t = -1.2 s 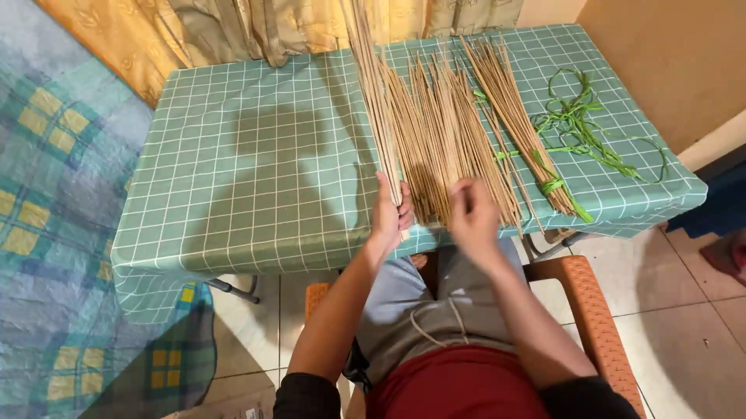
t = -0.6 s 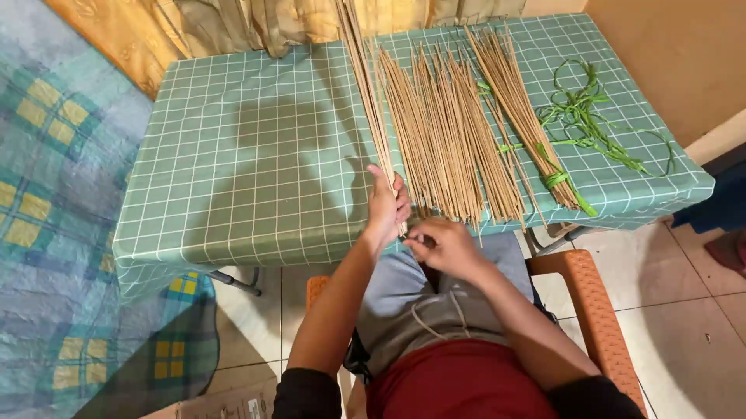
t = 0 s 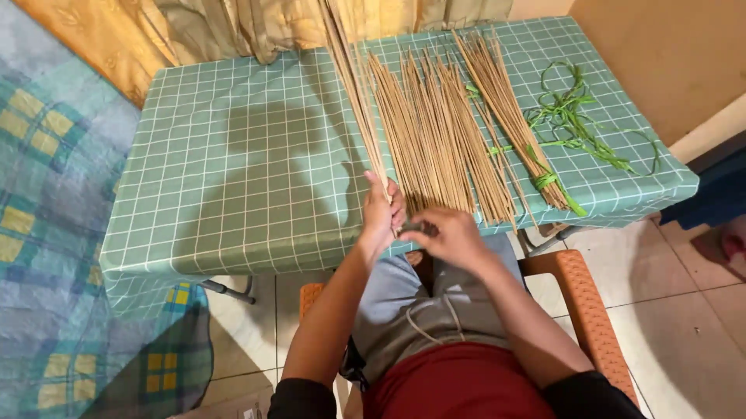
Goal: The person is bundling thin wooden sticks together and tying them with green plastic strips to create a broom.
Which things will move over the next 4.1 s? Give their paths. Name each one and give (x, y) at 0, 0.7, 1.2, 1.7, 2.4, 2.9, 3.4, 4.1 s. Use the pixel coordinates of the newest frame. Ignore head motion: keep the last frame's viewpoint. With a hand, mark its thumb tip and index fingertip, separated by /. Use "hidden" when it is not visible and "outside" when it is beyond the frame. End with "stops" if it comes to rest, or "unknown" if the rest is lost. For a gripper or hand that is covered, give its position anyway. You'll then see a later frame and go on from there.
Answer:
untied bunch of thin wooden sticks: (362, 112) (350, 109) (354, 111) (358, 114) (337, 125) (361, 116) stops
left hand: (361, 174)/(390, 194) (357, 172)/(384, 192) (368, 171)/(393, 192) (389, 167)/(396, 191) (344, 165)/(376, 184) (355, 171)/(390, 193) stops
right hand: (407, 226)/(416, 217) (483, 172)/(483, 149) (436, 194)/(437, 179) (390, 228)/(398, 216) (394, 250)/(401, 225) (416, 218)/(429, 209) (446, 203)/(448, 186) (457, 185)/(472, 157)

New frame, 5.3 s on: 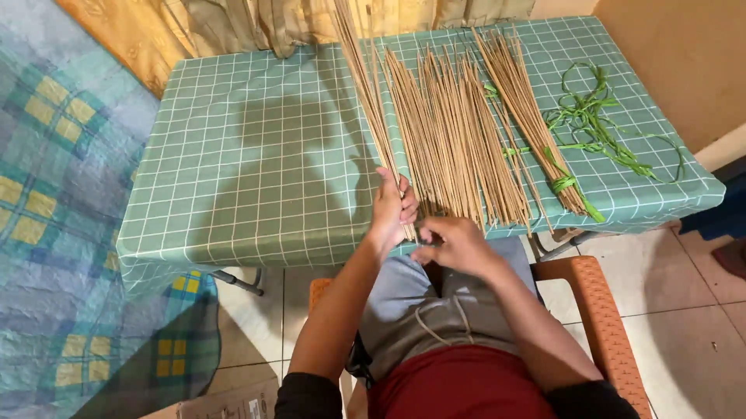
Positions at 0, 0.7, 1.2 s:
right hand: (413, 253)/(428, 240) (463, 205)/(473, 190) (490, 192)/(496, 166)

